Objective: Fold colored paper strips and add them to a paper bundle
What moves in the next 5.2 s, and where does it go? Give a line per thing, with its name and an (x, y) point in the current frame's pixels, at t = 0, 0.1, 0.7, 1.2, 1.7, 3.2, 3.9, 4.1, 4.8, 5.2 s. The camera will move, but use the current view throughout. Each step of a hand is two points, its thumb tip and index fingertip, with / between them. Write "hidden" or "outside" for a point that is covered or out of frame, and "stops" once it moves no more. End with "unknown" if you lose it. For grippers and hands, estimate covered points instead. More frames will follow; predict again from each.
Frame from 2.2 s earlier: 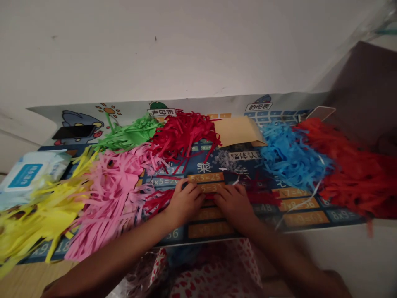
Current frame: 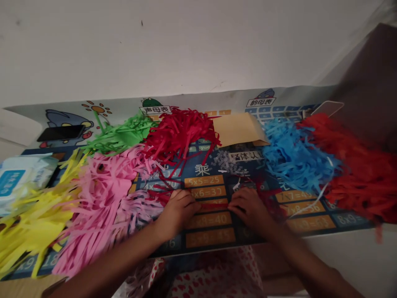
dark red fringed paper strip: (214, 206) (215, 206) (217, 205) (213, 233) (203, 263) (180, 216) (177, 220) (176, 222) (178, 235) (175, 233)
left hand: (198, 207)/(201, 208) (201, 208)/(202, 208) (206, 208)/(214, 209) (204, 226)/(212, 224) (199, 243)/(206, 242) (189, 181)/(190, 183) (188, 183)/(189, 185) (189, 184)/(193, 184) (192, 188)/(195, 187) (192, 188)/(196, 185)
right hand: (228, 205)/(229, 207) (229, 205)/(229, 206) (227, 205)/(224, 206) (221, 228)/(215, 229) (206, 248)/(211, 248) (199, 179)/(195, 181) (199, 181)/(196, 183) (197, 185)/(195, 184) (196, 188)/(196, 187) (198, 187)/(198, 183)

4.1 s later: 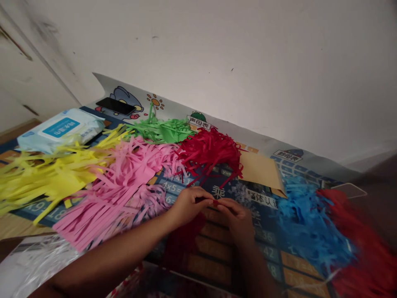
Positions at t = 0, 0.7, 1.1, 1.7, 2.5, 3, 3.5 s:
dark red fringed paper strip: (188, 232) (185, 246) (185, 243) (186, 243) (202, 273) (202, 283) (201, 295)
white string: (326, 280) (326, 280) (326, 280) (326, 280) (326, 280) (325, 271) hidden
left hand: (212, 201)/(216, 202) (213, 205)/(215, 206) (214, 206)/(218, 205) (215, 207)/(218, 204) (215, 278)/(211, 281) unknown
right hand: (218, 206)/(216, 203) (216, 208)/(215, 206) (218, 208)/(219, 203) (221, 208)/(219, 209) (260, 260)/(257, 255) (357, 243)/(346, 243) unknown

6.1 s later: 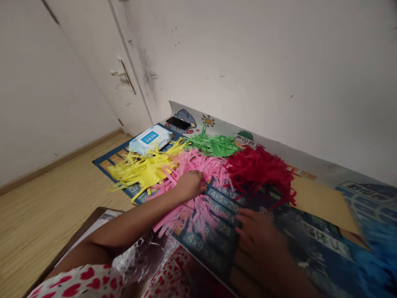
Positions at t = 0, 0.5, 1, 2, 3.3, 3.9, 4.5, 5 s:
pink fringed paper sheet: (189, 186) (191, 189) (191, 185) (193, 189) (194, 184) (190, 153) (233, 159) (246, 220)
left hand: (206, 185)/(203, 181) (202, 183)/(201, 184) (197, 177)/(198, 179) (203, 183)/(200, 183) (196, 176)/(196, 175) (181, 123)/(182, 124) (239, 141)/(236, 146) (217, 213)/(244, 209)
right hand: (241, 225)/(236, 217) (223, 217)/(217, 210) (202, 202)/(201, 188) (205, 194)/(207, 194) (198, 201)/(201, 183) (197, 201)/(200, 186) (215, 204)/(226, 162) unknown

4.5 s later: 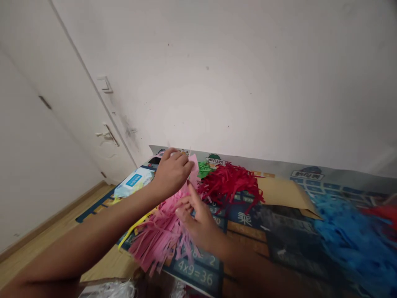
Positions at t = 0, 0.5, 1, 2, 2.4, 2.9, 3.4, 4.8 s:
pink fringed paper sheet: (189, 178) (203, 217) (242, 242) (248, 261) (251, 260) (251, 254) (250, 253) (252, 249)
left hand: (190, 166)/(191, 169) (185, 219)/(200, 209) (215, 246)/(231, 244) (225, 253)/(231, 257) (240, 266)/(243, 257) (236, 239)/(233, 244) (237, 238)/(232, 242) (240, 250)/(244, 251)

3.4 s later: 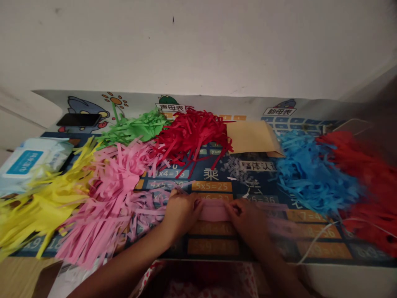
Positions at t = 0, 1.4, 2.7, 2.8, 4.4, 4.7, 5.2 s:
pink fringed paper sheet: (214, 210) (216, 208) (215, 204) stops
left hand: (201, 200)/(196, 205) (204, 212)/(208, 210) unknown
right hand: (227, 202)/(230, 210) (229, 217)/(222, 212) (226, 213)/(222, 211) (225, 210)/(222, 210) (225, 207)/(222, 207) (217, 202)/(218, 201) (229, 201)/(232, 203)

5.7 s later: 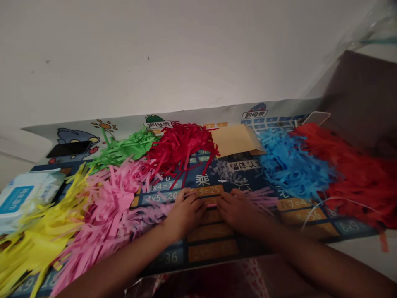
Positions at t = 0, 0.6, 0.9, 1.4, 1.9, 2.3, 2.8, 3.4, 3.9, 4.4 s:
pink fringed paper sheet: (212, 204) (222, 269) (209, 273) (209, 254) (184, 248) (190, 263) (189, 272) (191, 273) (190, 277) (195, 280)
right hand: (220, 209)/(219, 209) (207, 250)/(208, 256) (205, 249)/(211, 247) (223, 211)/(221, 209) (242, 184)/(240, 185) (213, 222)/(210, 219) (211, 225)/(211, 221) (212, 228)/(213, 224) (216, 232)/(214, 236) (217, 236)/(215, 239)

